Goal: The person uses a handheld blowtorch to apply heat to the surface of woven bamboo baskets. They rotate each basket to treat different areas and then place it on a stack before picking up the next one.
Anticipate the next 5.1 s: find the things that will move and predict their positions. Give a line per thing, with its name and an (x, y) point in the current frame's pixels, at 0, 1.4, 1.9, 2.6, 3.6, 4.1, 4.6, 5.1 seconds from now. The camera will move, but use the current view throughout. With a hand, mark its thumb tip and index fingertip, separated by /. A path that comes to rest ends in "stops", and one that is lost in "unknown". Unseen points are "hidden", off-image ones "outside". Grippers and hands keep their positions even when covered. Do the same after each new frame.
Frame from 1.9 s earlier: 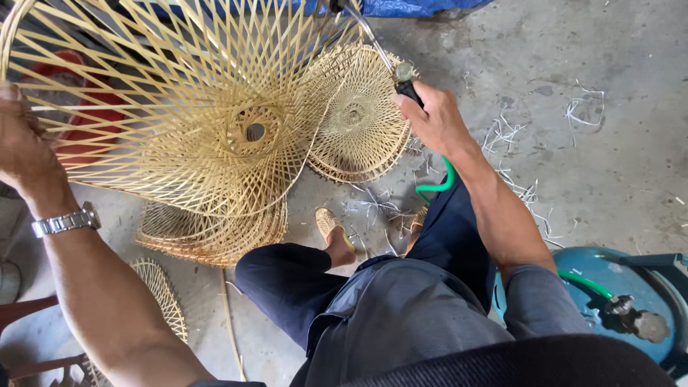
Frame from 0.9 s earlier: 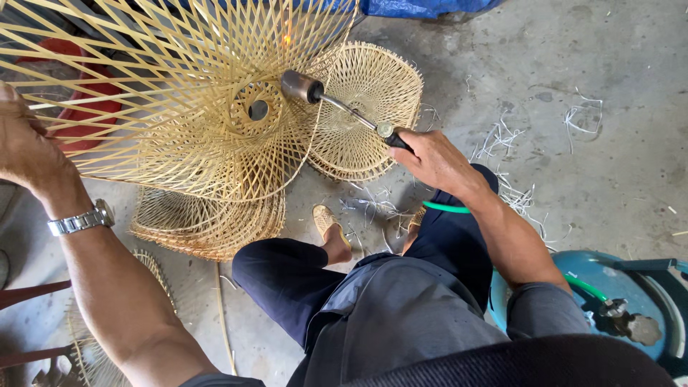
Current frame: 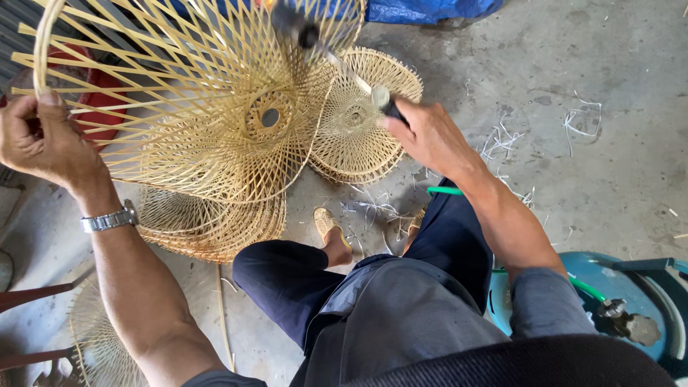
gas blowtorch with green hose: (363, 86) (450, 33) (421, 55) (417, 53) (400, 90) (386, 118) (374, 129) (361, 150)
woven bamboo basket: (239, 102) (216, 73) (205, 56) (201, 69) (182, 49) (177, 44) (193, 49) (216, 71)
left hand: (44, 93)/(50, 97) (13, 160)/(25, 164) outside/(17, 173) outside/(14, 187) outside outside/(14, 153) outside (9, 121)/(19, 116)
right hand: (382, 121)/(393, 118) (454, 77)/(455, 81) (433, 98)/(436, 108) (427, 94)/(427, 102) (411, 123)/(413, 136) (399, 152)/(400, 162) (388, 164)/(392, 177) (387, 190)/(393, 198)

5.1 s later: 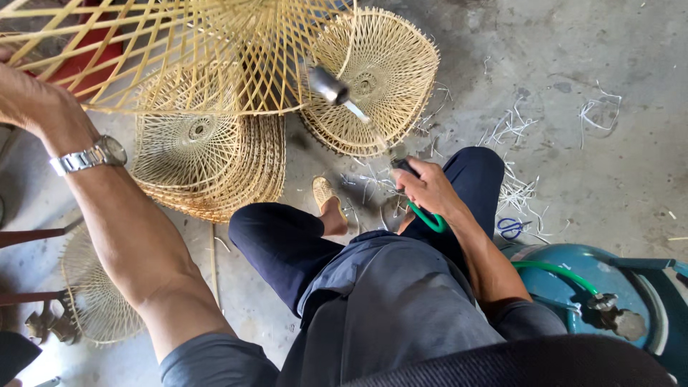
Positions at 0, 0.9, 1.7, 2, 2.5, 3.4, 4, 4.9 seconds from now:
gas blowtorch with green hose: (374, 131) (345, 144) (367, 100) (366, 84) (337, 91) (366, 145) (391, 90) (486, 21)
woven bamboo basket: (226, 27) (234, 52) (248, 34) (265, 40) (291, 56) (280, 52) (271, 54) (332, 130)
left hand: outside/(9, 53) (16, 50)/(41, 57) (22, 38)/(47, 49) (57, 39)/(66, 44) (140, 40)/(145, 46) (92, 13)/(113, 36) (91, 14)/(99, 26) (231, 70)/(229, 71)
right hand: (396, 175)/(401, 185) (367, 186)/(372, 176) (385, 142)/(386, 147) (382, 128)/(386, 133) (359, 131)/(367, 131) (383, 181)/(387, 188) (404, 132)/(406, 140) (468, 72)/(473, 61)

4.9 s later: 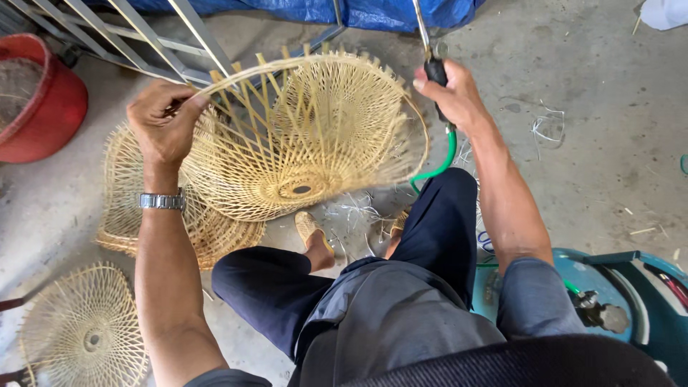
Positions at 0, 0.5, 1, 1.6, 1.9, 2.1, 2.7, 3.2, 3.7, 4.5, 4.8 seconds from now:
gas blowtorch with green hose: (426, 41) (400, 108) (377, 118) (371, 119) (365, 128) (360, 131) (432, 117) (419, 126) (341, 107) (348, 52) (366, 38)
woven bamboo basket: (301, 145) (306, 164) (307, 142) (306, 135) (302, 130) (298, 130) (280, 129) (278, 134) (288, 122) (294, 104) (299, 106)
left hand: (200, 97)/(198, 97) (214, 119)/(207, 114) (313, 173)/(311, 167) (369, 168)/(343, 145) (360, 166)/(339, 147) (354, 163)/(334, 152) (266, 110)/(243, 97) (211, 80)/(212, 70) (180, 87)/(182, 73) (156, 124)/(160, 116) (162, 135)/(165, 126)
right hand: (418, 84)/(421, 75) (402, 151)/(402, 142) (377, 155)/(382, 150) (369, 154)/(372, 150) (363, 162)/(368, 161) (359, 166)/(360, 162) (421, 151)/(420, 144) (416, 154)/(418, 162) (362, 143)/(368, 146) (359, 99)/(366, 96) (371, 79)/(383, 82)

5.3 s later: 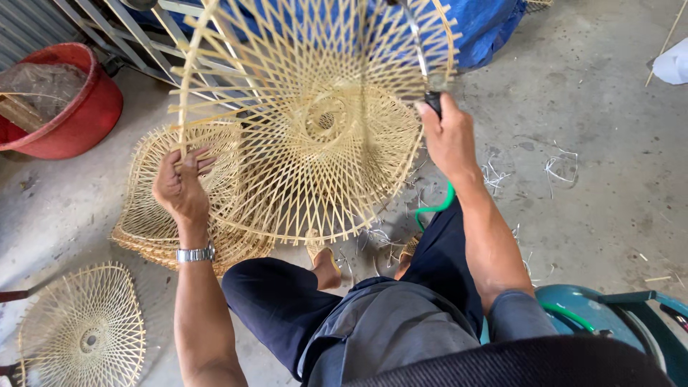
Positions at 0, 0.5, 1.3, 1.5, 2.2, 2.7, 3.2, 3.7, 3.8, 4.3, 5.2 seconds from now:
gas blowtorch with green hose: (423, 62) (463, 105) (447, 76) (450, 61) (436, 59) (415, 55) (359, 76) (336, 84) (336, 97) (338, 72) (344, 172)
woven bamboo basket: (318, 116) (291, 99) (271, 77) (264, 72) (259, 71) (262, 73) (272, 70) (271, 79) (272, 78) (285, 75) (296, 101)
left hand: (188, 152)/(194, 147) (170, 169)/(169, 162) (156, 177)/(150, 169) (149, 180)/(144, 173) (138, 187)/(134, 179) (145, 190)/(137, 181) (165, 174)/(159, 165) (178, 178)/(168, 169) (178, 179)/(168, 169) (187, 172)/(184, 162) (174, 156)/(167, 143)
right hand: (421, 105)/(427, 109) (454, 139)/(460, 143) (446, 108)/(453, 116) (448, 99)/(455, 110) (436, 91)/(443, 101) (420, 85)/(429, 92) (375, 120)/(382, 124) (356, 125)/(368, 121) (360, 130)/(374, 128) (359, 115)/(370, 123) (372, 207)/(381, 206)

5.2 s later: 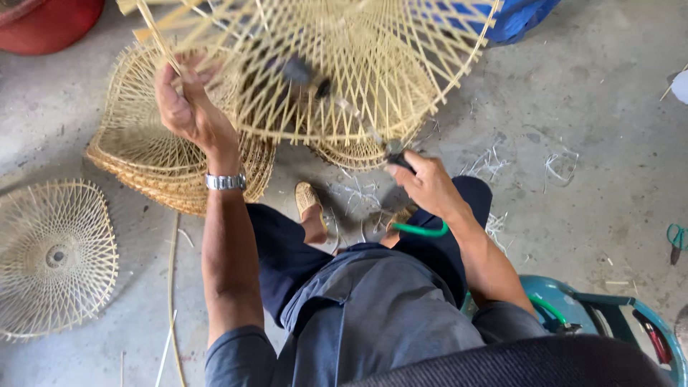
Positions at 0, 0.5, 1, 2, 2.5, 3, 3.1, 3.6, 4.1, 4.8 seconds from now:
gas blowtorch with green hose: (368, 127) (383, 148) (431, 144) (478, 107) (469, 76) (476, 78) (471, 92) (448, 119) (468, 92) (461, 83)
woven bamboo basket: (333, 32) (297, 29) (268, 21) outside outside outside outside (272, 2) outside (317, 12)
left hand: (185, 70)/(177, 53) (138, 29)/(116, 4) (111, 38)/(92, 15) (120, 79)/(112, 66) (120, 85)/(110, 74) (121, 90)/(111, 79) (118, 91)/(109, 79) (108, 82)/(95, 68) (124, 91)/(118, 81) (161, 86)/(153, 77)
right hand: (391, 169)/(399, 170) (405, 190)/(411, 191) (433, 185)/(435, 192) (467, 140)/(465, 152) (463, 109)/(465, 122) (468, 110)/(470, 122) (465, 125)/(466, 137) (444, 157)/(446, 166) (458, 125)/(456, 134) (449, 124)/(452, 135)

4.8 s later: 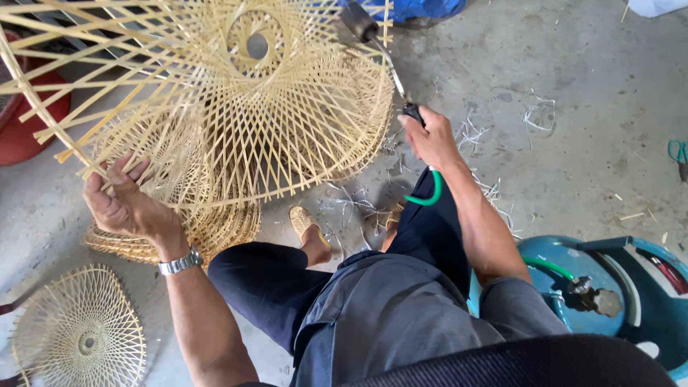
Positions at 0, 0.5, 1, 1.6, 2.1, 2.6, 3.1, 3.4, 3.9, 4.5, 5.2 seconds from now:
gas blowtorch with green hose: (397, 82) (355, 105) (311, 94) (376, 111) (366, 117) (347, 128) (338, 140) (334, 136) (349, 115) (359, 100) (373, 102)
woven bamboo basket: (242, 59) (240, 59) (254, 67) (201, 92) (136, 140) (99, 163) (134, 192) stops
woven bamboo basket: (325, 112) (325, 112) (325, 112) (325, 112) (325, 112) (325, 112) (325, 112) (325, 112) (325, 112) (325, 112) (293, 125)
left hand: (111, 172)/(102, 166) (126, 165)/(121, 157) (143, 170)/(138, 161) (96, 188)/(86, 179) (57, 245)/(48, 239) (29, 275)/(28, 268) (127, 250)/(108, 273) (241, 257)/(222, 259) (202, 211)/(192, 204) (343, 172)/(342, 166) (354, 165)/(348, 155)
right hand: (399, 123)/(406, 131) (377, 148)/(381, 152) (340, 135)/(345, 138) (386, 148)/(390, 155) (378, 150)/(383, 160) (361, 158)/(370, 168) (354, 169)/(360, 178) (347, 163)/(354, 171) (357, 141)/(365, 148) (361, 118)/(364, 124) (374, 125)/(376, 130)

